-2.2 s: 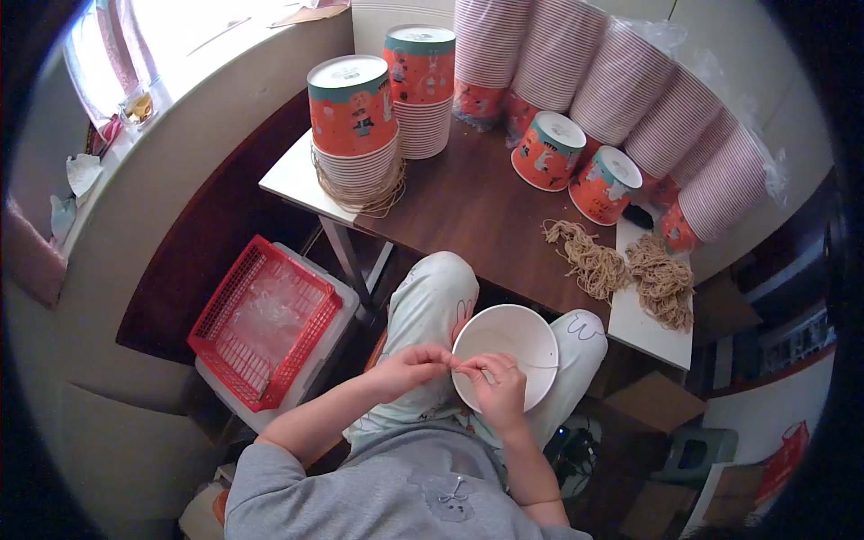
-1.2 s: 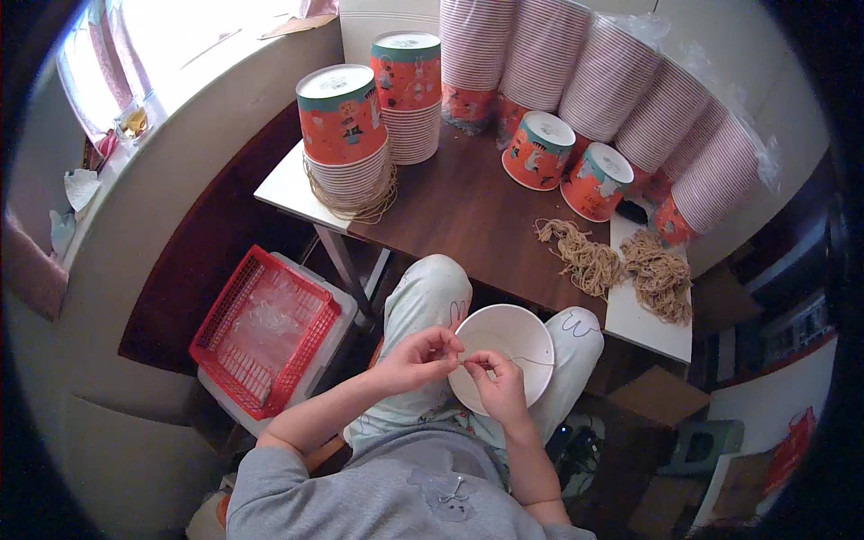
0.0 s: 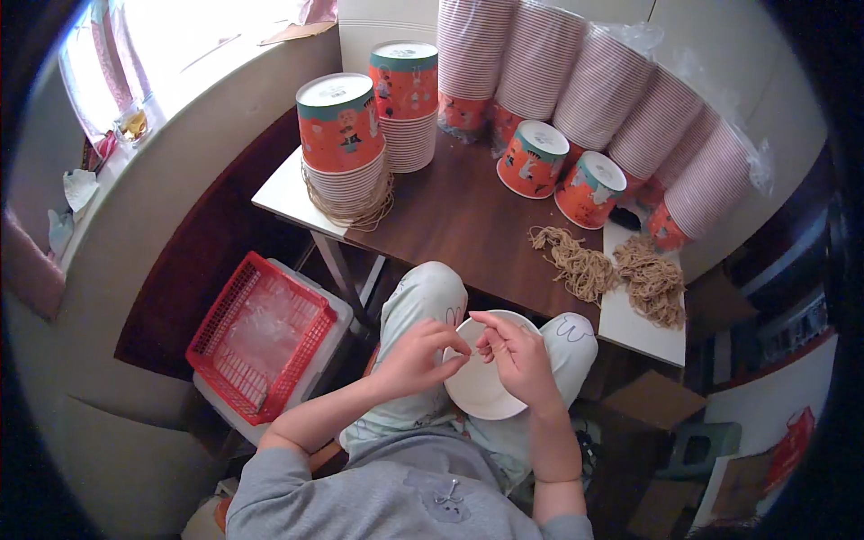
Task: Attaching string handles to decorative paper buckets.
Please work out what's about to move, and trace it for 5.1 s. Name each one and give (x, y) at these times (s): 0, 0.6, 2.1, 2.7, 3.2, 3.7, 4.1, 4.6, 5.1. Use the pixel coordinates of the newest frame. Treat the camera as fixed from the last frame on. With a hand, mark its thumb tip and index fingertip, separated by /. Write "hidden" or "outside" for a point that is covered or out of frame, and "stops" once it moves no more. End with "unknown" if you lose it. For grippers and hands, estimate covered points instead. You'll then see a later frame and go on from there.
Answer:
orange paper bucket: (494, 366) (494, 366) (494, 366) (494, 366) (517, 357) (495, 364) stops
piece of tan string: (475, 354) (473, 357) hidden (453, 372) (548, 380) (456, 377) (514, 391) stops
left hand: (464, 364)/(463, 352) (463, 368)/(461, 360) (448, 363)/(457, 354) (463, 331)/(466, 314) (485, 313)/(492, 301) (448, 381)/(442, 365) (460, 385)/(464, 370) (450, 371)/(450, 366) (427, 347)/(428, 340)
right hand: (489, 331)/(475, 317) (496, 302)/(485, 308) (431, 275)/(424, 281) (743, 307)/(712, 304) (596, 354)/(591, 317) (469, 377)/(473, 334) (460, 386)/(465, 335) (458, 374)/(458, 361) (460, 355)/(460, 352)

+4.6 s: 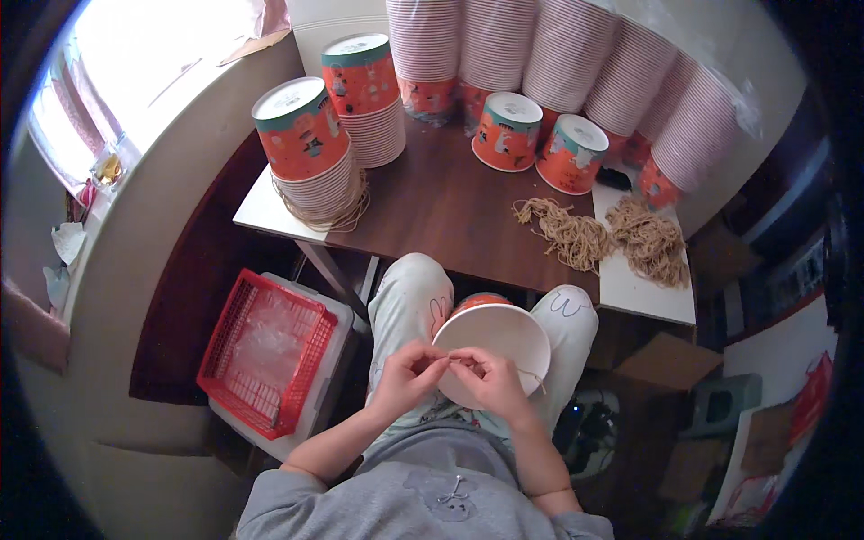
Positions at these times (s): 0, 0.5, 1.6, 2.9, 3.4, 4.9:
piece of tan string: (524, 373) (518, 372) (517, 372) (486, 337) (477, 332) (434, 331)
left hand: (446, 363)/(445, 358) (420, 342)/(420, 335) (426, 340)/(437, 325) (453, 340)/(461, 332) (456, 350)/(459, 339) (414, 331)/(423, 318)
right hand: (454, 366)/(453, 352) (454, 345)/(454, 342) (446, 342)/(449, 338) (466, 335)/(459, 330) (488, 331)/(492, 323) (453, 337)/(452, 324)

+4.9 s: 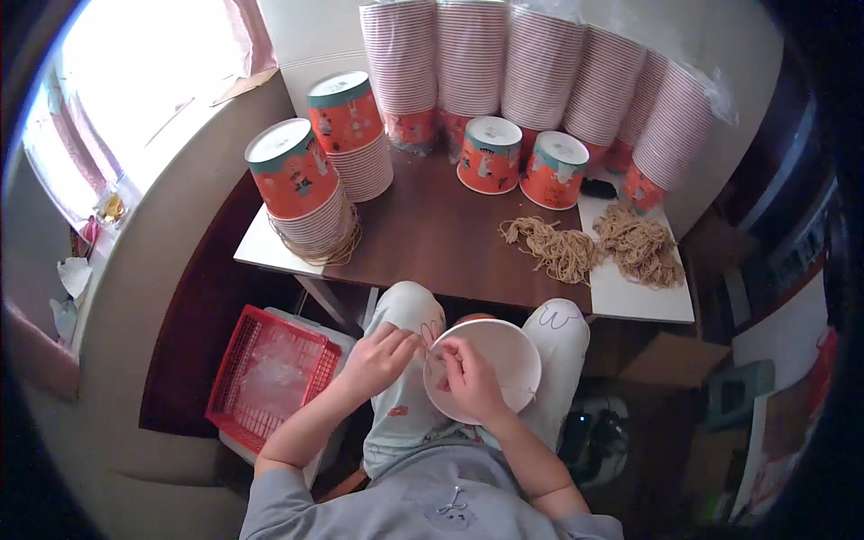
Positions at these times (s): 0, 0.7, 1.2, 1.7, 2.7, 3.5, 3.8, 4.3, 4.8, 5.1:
piece of tan string: (432, 354) (441, 348) (435, 345) (435, 345) (438, 349) (439, 355) (439, 362) (449, 363) stops
left hand: (408, 353)/(415, 340) (432, 356)/(433, 346) (426, 353)/(418, 344) (421, 353)/(420, 346) (431, 353)/(434, 339) (432, 357)/(435, 360) (432, 359)/(437, 361) (435, 364)/(447, 357) (439, 368)/(450, 354) (439, 362)/(443, 352)
right hand: (445, 356)/(444, 344) (440, 352)/(440, 343) (445, 344)/(442, 340) (444, 347)/(442, 345) (444, 352)/(444, 347) (444, 364)/(445, 352) (444, 373)/(441, 365) (453, 363)/(455, 360) stops

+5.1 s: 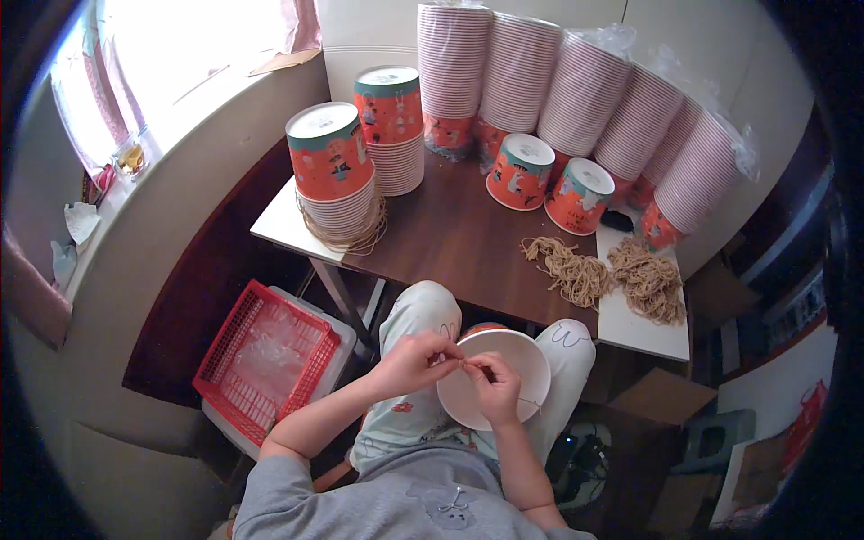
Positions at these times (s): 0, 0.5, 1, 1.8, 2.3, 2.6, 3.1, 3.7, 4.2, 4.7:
piece of tan string: (464, 362) (453, 359) (456, 377) (455, 381) (457, 381) (457, 387) (455, 395) (443, 426) (435, 431) (427, 445)
left hand: (454, 365)/(458, 355) (443, 361)/(448, 352) (443, 389)/(444, 378) (444, 388)/(446, 379) (446, 389)/(449, 381) (443, 387)/(447, 379) (441, 391)/(445, 386) (424, 425)/(427, 430) (432, 439)/(433, 440) (427, 421)/(428, 423)
right hand: (464, 366)/(468, 361) (459, 366)/(461, 361) (462, 380)/(466, 379) (458, 384)/(462, 382) (461, 384)/(466, 383) (462, 392)/(468, 390) (458, 403)/(462, 400) (446, 449)/(447, 442) (437, 455)/(441, 447) (432, 473)/(440, 472)

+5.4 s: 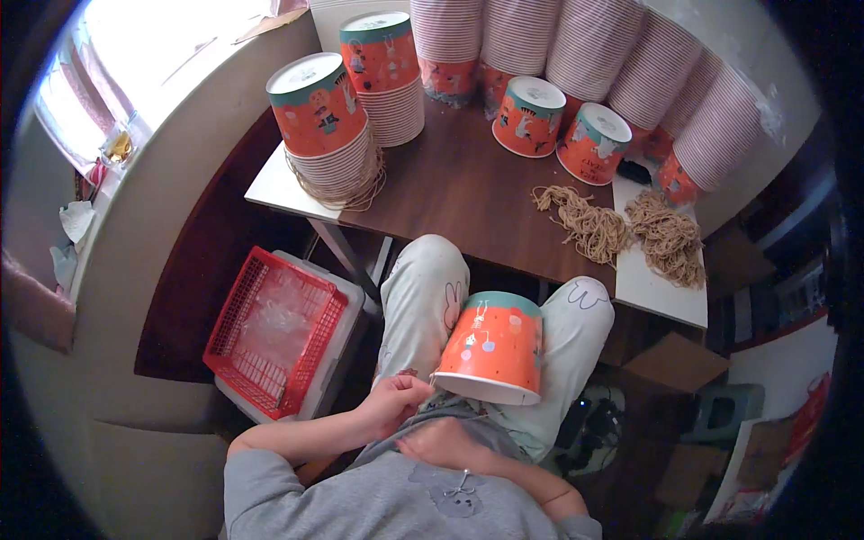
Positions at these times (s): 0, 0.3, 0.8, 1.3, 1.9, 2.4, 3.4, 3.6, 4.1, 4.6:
orange paper bucket: (491, 348) (492, 350) (493, 351) (491, 360) (298, 28) (319, 82) (314, 95) stops
orange paper bucket: (528, 117) (528, 117) (528, 117) (528, 117) (528, 117) (528, 117) (529, 110) (527, 121) (515, 195) (532, 270)
piece of tan string: (427, 405) (421, 413) (432, 419) (482, 398) (306, 115) (319, 149) (341, 196) stops
left hand: (429, 389)/(428, 391) (433, 384)/(430, 387) (427, 383)/(423, 377) (450, 365)/(459, 348) (248, 78)/(245, 79) (273, 129)/(271, 116) (319, 133)/(309, 96) (354, 187)/(350, 150) (438, 230)/(424, 164) (463, 267)/(455, 214)
right hand: (400, 446)/(412, 444) (411, 468)/(412, 461) (438, 466)/(444, 461) (499, 446)/(506, 442) (341, 127)/(347, 125) (347, 165)/(352, 166) (525, 119)/(530, 105) (536, 127)/(543, 119) (570, 147)/(559, 160) (553, 202)/(538, 204)

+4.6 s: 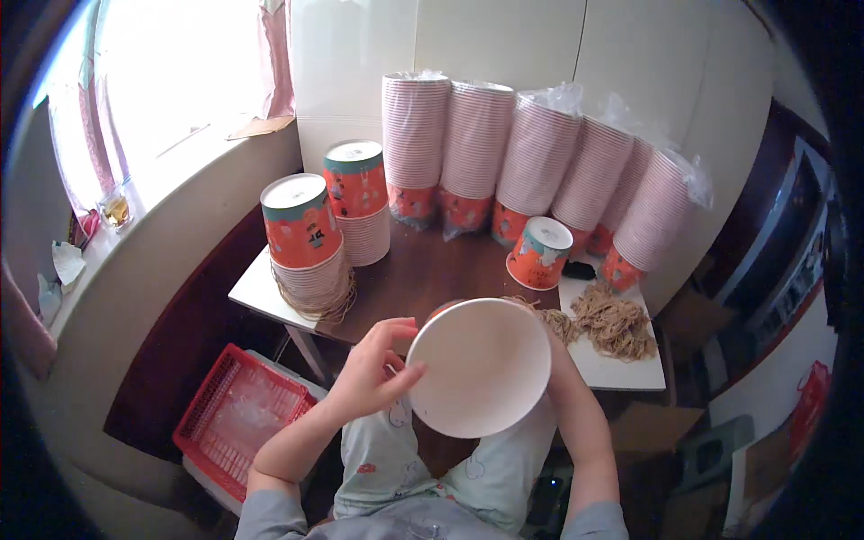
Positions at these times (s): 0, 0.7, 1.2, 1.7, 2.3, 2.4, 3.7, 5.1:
orange paper bucket: (478, 367) (449, 347) (464, 372) (464, 403) (465, 406) (466, 406) (454, 420) (454, 420)
piece of tan string: hidden hidden hidden hidden hidden hidden (492, 278) (496, 360)
left hand: (422, 368)/(414, 328) (409, 381)/(412, 350) (426, 403)/(408, 351) (433, 429)/(425, 388) (430, 432)/(424, 391) (430, 431)/(424, 390) (473, 387)/(487, 361) (410, 406)/(409, 394)
right hand: (496, 311)/(484, 314) (522, 323)/(496, 297) (480, 318)/(479, 306) (465, 354)/(465, 349) (466, 361)/(463, 352) (466, 361)/(462, 351) (492, 279)/(493, 277) (432, 402)/(437, 398)

